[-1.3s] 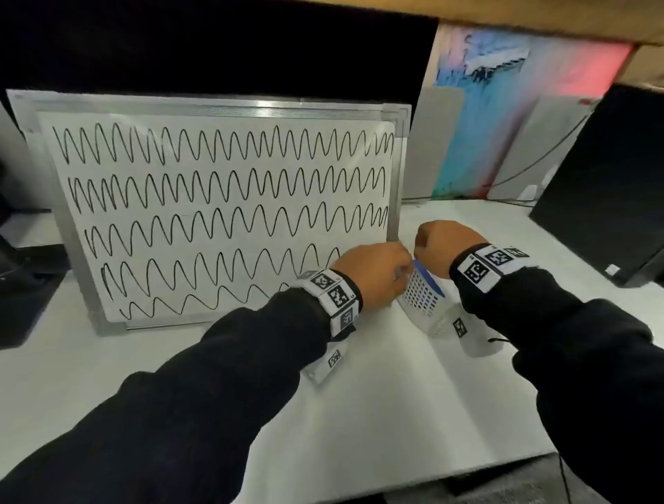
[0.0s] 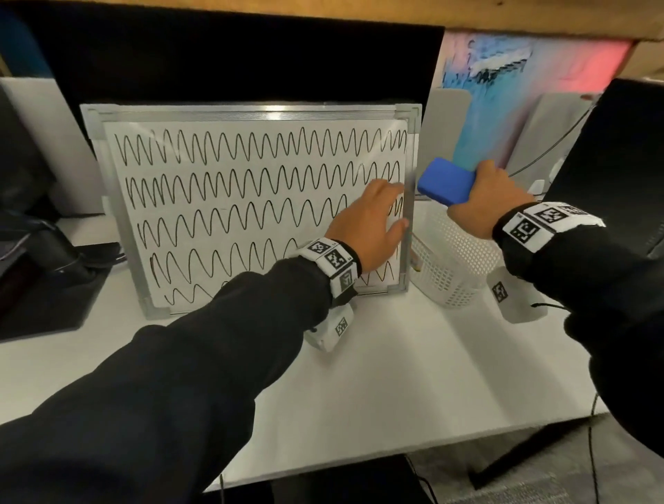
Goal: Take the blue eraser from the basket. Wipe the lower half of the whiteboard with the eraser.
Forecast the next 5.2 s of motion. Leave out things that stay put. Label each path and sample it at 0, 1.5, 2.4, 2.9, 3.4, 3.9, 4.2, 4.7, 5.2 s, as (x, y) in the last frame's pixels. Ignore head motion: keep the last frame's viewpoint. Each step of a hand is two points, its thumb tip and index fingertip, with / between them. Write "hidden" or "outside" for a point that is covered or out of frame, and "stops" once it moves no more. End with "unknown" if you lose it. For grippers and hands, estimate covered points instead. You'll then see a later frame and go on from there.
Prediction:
blue whiteboard eraser: (449, 183) (186, 315) (179, 310) (179, 305) (197, 311) (197, 312) (185, 316) (191, 307) (193, 299)
left hand: (407, 216)/(404, 185) (133, 270)/(153, 283) (134, 269)/(159, 282) (135, 269)/(160, 281) (140, 271)/(151, 275) (141, 270)/(152, 277) (141, 269)/(157, 280) stops
right hand: (453, 210)/(475, 185) (204, 330)/(179, 295) (190, 328)/(174, 296) (188, 325)/(171, 293) (203, 327)/(186, 302) (202, 326)/(191, 306) (190, 333)/(179, 307) (201, 325)/(187, 301) (209, 323)/(190, 298)

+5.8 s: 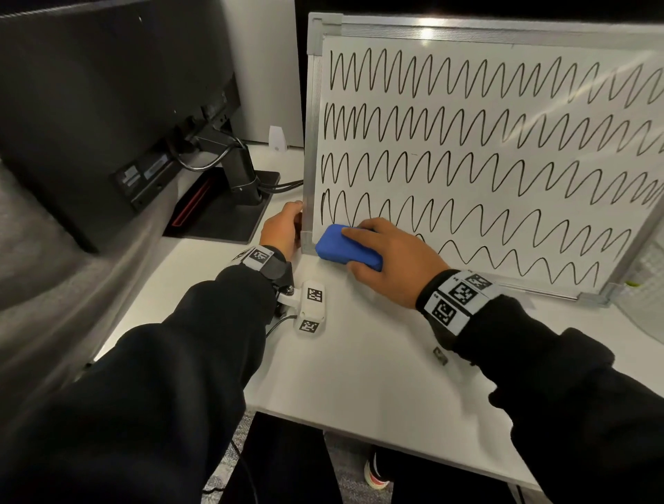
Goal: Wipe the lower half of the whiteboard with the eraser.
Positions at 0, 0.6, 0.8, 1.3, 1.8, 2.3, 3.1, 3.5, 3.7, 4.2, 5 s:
blue whiteboard eraser: (349, 247) (363, 250) (366, 249) (367, 257) (371, 254) (362, 246) (377, 246) (380, 241) (368, 243) (371, 243) (368, 260)
right hand: (353, 262)/(347, 229) (368, 271)/(360, 237) (370, 270)/(364, 237) (371, 275)/(362, 241) (379, 264)/(368, 228) (382, 255)/(361, 229) (393, 254)/(381, 224) (393, 248)/(383, 218) (383, 252)/(371, 221) (389, 251)/(377, 223) (377, 280)/(360, 237)

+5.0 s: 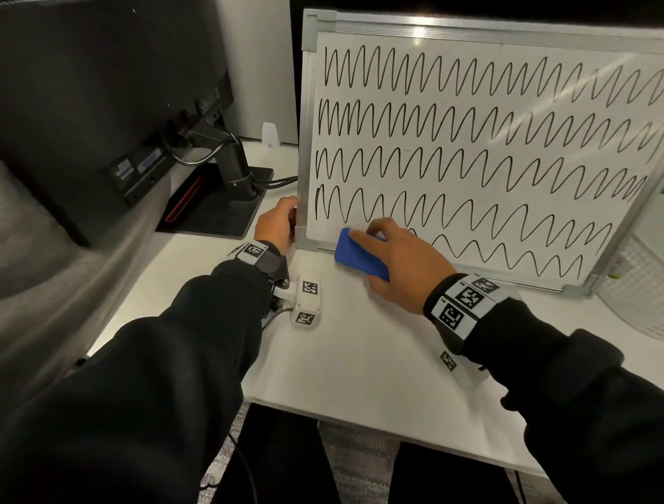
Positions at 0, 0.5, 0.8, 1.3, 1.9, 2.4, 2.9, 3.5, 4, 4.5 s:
blue whiteboard eraser: (362, 254) (364, 258) (371, 260) (375, 263) (388, 253) (385, 252) (390, 249) (400, 261) (396, 257) (404, 258)
right hand: (371, 274)/(354, 231) (368, 275)/(357, 237) (373, 278)/(364, 241) (377, 280)/(370, 245) (388, 273)/(384, 238) (386, 271)/(383, 237) (391, 271)/(386, 233) (399, 276)/(396, 241) (397, 271)/(392, 238) (403, 271)/(400, 237)

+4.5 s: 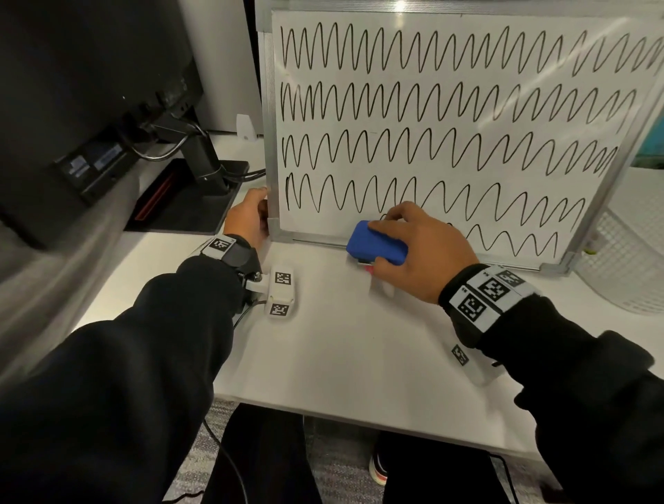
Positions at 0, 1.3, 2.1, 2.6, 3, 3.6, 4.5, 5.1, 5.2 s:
blue whiteboard eraser: (377, 244) (384, 250) (378, 249) (394, 241) (396, 231) (399, 243) (391, 247) (399, 239) (399, 245)
left hand: (270, 191)/(279, 203) (355, 269)/(350, 274) (346, 258)/(347, 270) (353, 252)/(349, 268) (356, 262)/(351, 270) (367, 264)/(359, 252) (367, 274)/(357, 264) (373, 269)/(359, 262) (373, 269)/(358, 262)
right hand: (375, 258)/(372, 223) (380, 260)/(380, 230) (375, 254)/(374, 227) (395, 256)/(386, 219) (409, 242)/(397, 211) (405, 270)/(401, 218) (391, 257)/(390, 225) (400, 251)/(399, 217) (399, 254)/(397, 222)

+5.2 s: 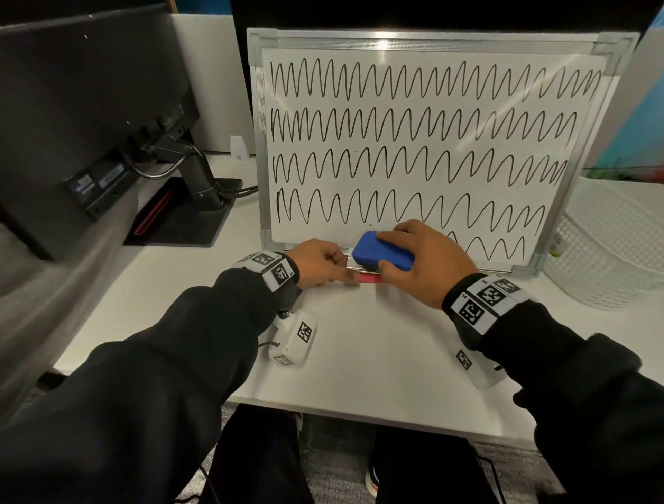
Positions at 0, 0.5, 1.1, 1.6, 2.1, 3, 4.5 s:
blue whiteboard eraser: (382, 251) (382, 250) (389, 255) (392, 251) (400, 246) (411, 243) (416, 239)
left hand: (359, 275)/(346, 269) (360, 275)/(346, 269) (359, 270)/(347, 269) (357, 266)/(347, 267) (358, 266)/(347, 268) (357, 267)/(347, 267) (357, 270)/(360, 263)
right hand: (382, 259)/(380, 231) (381, 259)/(380, 230) (387, 258)/(386, 233) (391, 256)/(391, 230) (400, 251)/(400, 228) (411, 249)/(413, 225) (427, 248)/(418, 220)

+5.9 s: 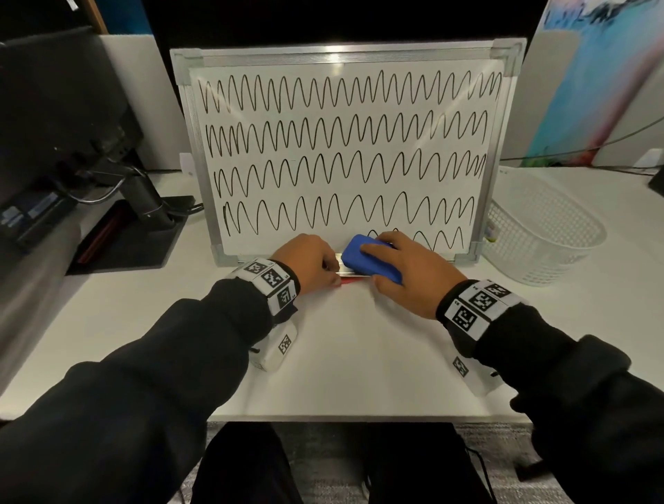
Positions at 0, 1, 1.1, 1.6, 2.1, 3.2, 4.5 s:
blue whiteboard eraser: (371, 258) (372, 256) (377, 254) (383, 256) (380, 260) (390, 252) (407, 247)
left hand: (341, 276)/(338, 269) (334, 278)/(336, 271) (339, 280)/(341, 269) (342, 274)/(343, 268) (341, 276)/(343, 270) (342, 275)/(343, 269) (359, 274)/(358, 268)
right hand: (376, 276)/(366, 247) (373, 261)/(366, 239) (379, 259)/(371, 238) (387, 266)/(379, 240) (383, 271)/(374, 241) (393, 263)/(386, 235) (409, 257)/(405, 231)

